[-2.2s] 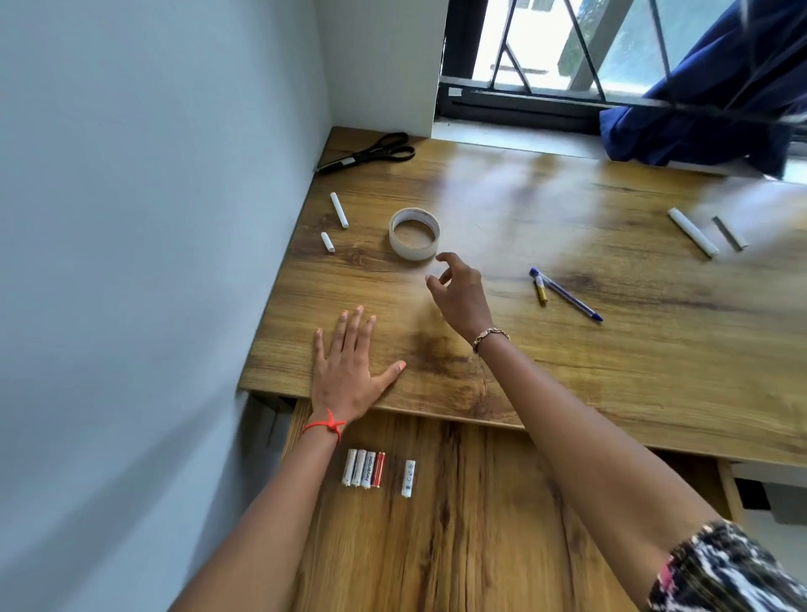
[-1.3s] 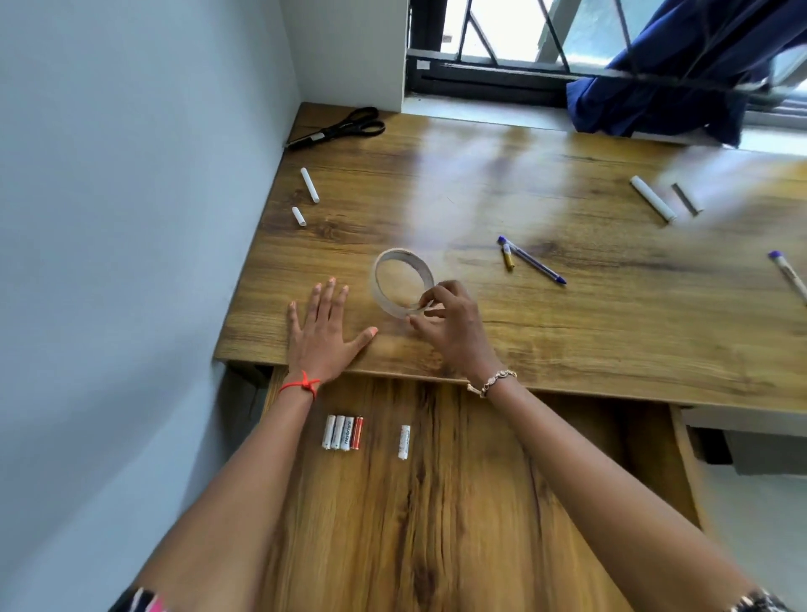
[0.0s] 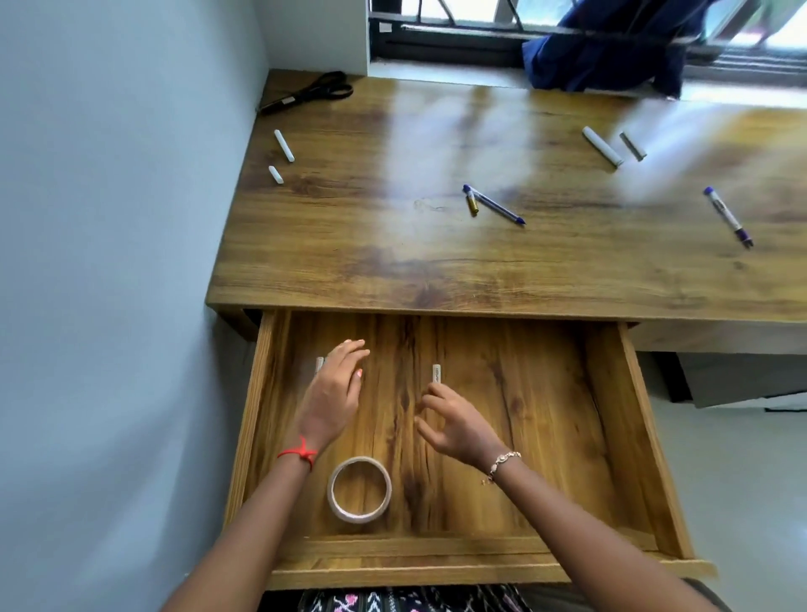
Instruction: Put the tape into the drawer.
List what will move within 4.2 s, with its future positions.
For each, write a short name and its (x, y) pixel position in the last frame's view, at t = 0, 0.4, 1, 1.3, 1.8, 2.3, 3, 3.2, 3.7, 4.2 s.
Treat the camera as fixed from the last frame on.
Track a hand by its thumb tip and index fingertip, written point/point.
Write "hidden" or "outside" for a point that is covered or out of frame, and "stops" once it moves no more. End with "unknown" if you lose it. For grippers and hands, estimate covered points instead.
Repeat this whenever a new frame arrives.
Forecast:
gold battery: (472, 202) (472, 202) (472, 202) (471, 201) (544, 317) (554, 375) (434, 370) (388, 368) (354, 355) (356, 351)
white battery: (436, 375) (436, 375) (436, 375) (436, 375) (436, 375) (539, 381) (424, 387) (381, 386) (355, 374) (355, 372)
left hand: (357, 371)/(366, 348) (419, 293)/(428, 274) (465, 264)/(451, 238) (464, 264)/(449, 240) (460, 273)/(450, 248) (458, 283)/(452, 254) (369, 347)/(374, 326) (316, 392)/(328, 366) (279, 407)/(297, 381) (279, 406)/(295, 381)
right hand: (414, 417)/(418, 412) (496, 296)/(496, 296) (477, 200)/(485, 209) (472, 200)/(478, 216) (536, 312)/(535, 321) (542, 377)/(552, 378) (425, 375)/(427, 380) (382, 375)/(383, 379) (351, 360)/(355, 369) (351, 353)/(357, 349)

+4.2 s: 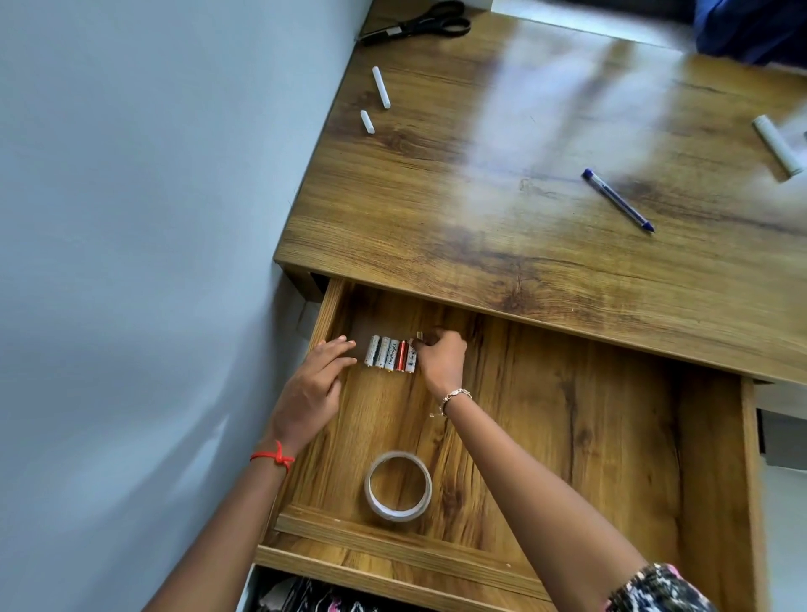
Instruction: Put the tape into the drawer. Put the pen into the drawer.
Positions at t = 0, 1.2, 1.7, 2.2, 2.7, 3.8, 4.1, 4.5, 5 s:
gold battery: (419, 338) hidden (341, 354) stops
blue ballpoint pen: (618, 199) (618, 199) (618, 199) (618, 199) (618, 199) (672, 250) (762, 278) outside (778, 247)
left hand: (331, 383)/(351, 360) (334, 384)/(351, 362) (426, 348)/(437, 324) (532, 307)/(537, 280) (565, 290)/(558, 241) (666, 255)/(655, 247) (770, 275)/(787, 278) outside (796, 241)/(787, 240)
right hand: (413, 340)/(419, 335) (410, 347)/(407, 345) (476, 341)/(469, 339) (593, 323)/(586, 325) (645, 263)/(638, 261) (667, 266)/(665, 259) (775, 293)/(764, 293) outside outside

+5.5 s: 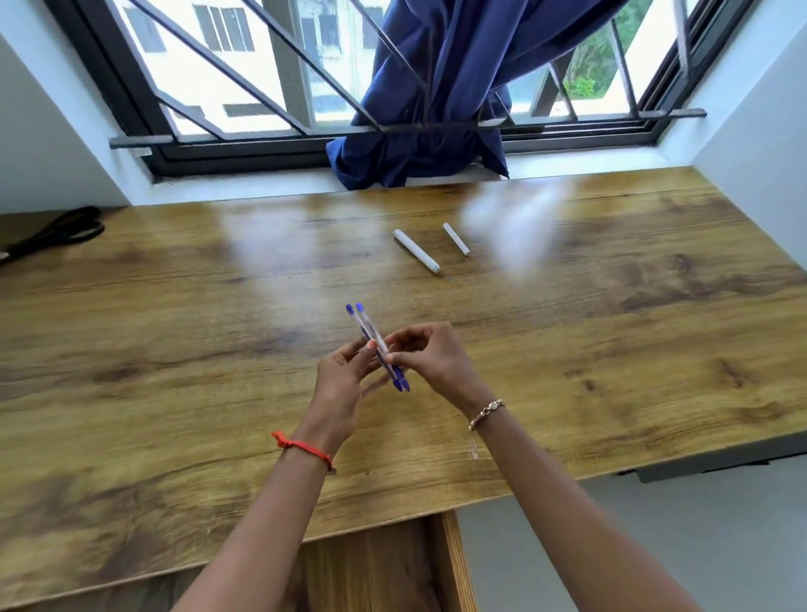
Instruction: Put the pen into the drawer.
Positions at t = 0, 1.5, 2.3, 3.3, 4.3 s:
blue ballpoint pen: (373, 346) (108, 448) outside outside outside
blue pen with white label: (382, 347) (126, 440) outside outside outside
thick white marker: (417, 251) (157, 417) outside outside outside
left hand: (377, 342)/(387, 340) (162, 419)/(164, 405) outside outside outside
right hand: (384, 360)/(386, 346) (195, 443)/(186, 412) outside outside outside

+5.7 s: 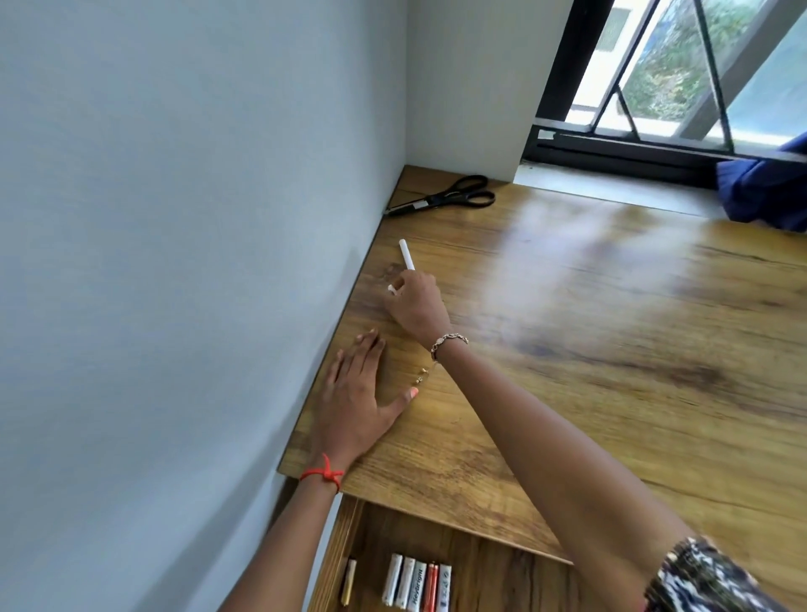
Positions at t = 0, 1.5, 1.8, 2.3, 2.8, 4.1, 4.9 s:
long white chalk stick: (406, 256) (761, 465) outside (789, 416) (779, 415) (769, 557) outside
short white chalk piece: (391, 289) (770, 440) outside hidden hidden (806, 565) hidden
long white chalk stick: outside outside outside outside outside (798, 578) outside
left hand: (413, 387)/(380, 331) (754, 447)/(784, 456) outside (780, 421)/(780, 416) (775, 426)/(788, 408) outside outside
right hand: (390, 287)/(395, 293) (777, 448)/(743, 435) outside outside outside outside outside

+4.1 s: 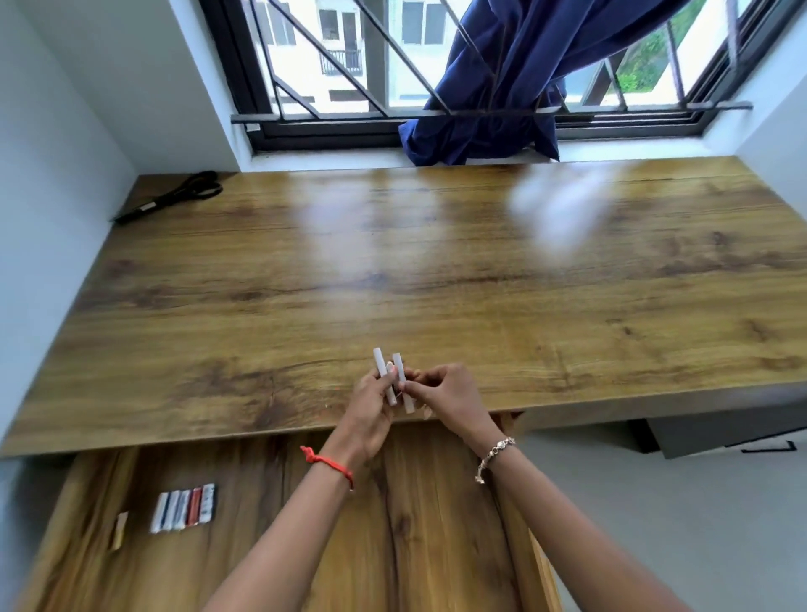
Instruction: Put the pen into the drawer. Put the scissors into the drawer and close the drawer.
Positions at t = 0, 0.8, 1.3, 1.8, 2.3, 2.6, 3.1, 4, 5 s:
long white chalk stick: (385, 376) (353, 517) (323, 480) (326, 485) (317, 493) stops
short white chalk piece: (391, 370) hidden hidden (311, 485) stops
long white chalk stick: (403, 382) (351, 501) (328, 473) (330, 473) (322, 471) (325, 482) stops
black scissors: (174, 197) (174, 197) (174, 197) (174, 197) (174, 197) (174, 197) (174, 197) (174, 197) (176, 214)
left hand: (397, 369)/(412, 372) (323, 505)/(349, 507) (302, 500)/(311, 476) (299, 504)/(312, 472) (281, 481)/(292, 459) (214, 419)/(229, 409) (169, 339)/(159, 308) (170, 286)/(149, 257) (169, 285)/(149, 256)
right hand: (396, 386)/(405, 396) (338, 525)/(339, 518) (316, 494)/(325, 477) (320, 496)/(326, 467) (305, 470)/(316, 474) (252, 429)/(263, 432) (208, 310)/(215, 314) (189, 221)/(177, 201) (173, 216)/(181, 207)

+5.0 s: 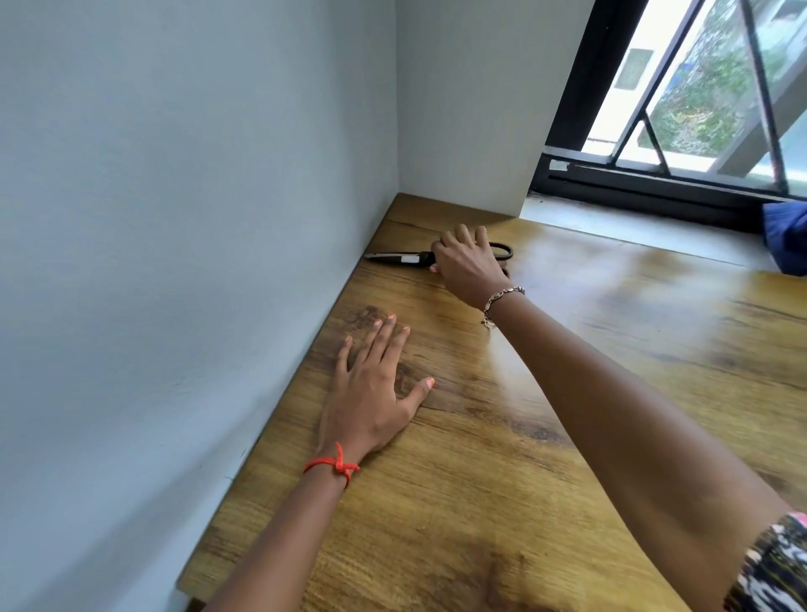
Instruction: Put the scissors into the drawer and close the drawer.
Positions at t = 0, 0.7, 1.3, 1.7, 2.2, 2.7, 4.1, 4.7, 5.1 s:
black scissors: (436, 259) (518, 543) outside outside outside outside outside hidden hidden
left hand: (431, 376)/(408, 317) (477, 550)/(472, 521) outside outside outside outside outside outside outside
right hand: (435, 261)/(442, 250) (495, 524)/(518, 509) outside outside outside outside outside outside outside

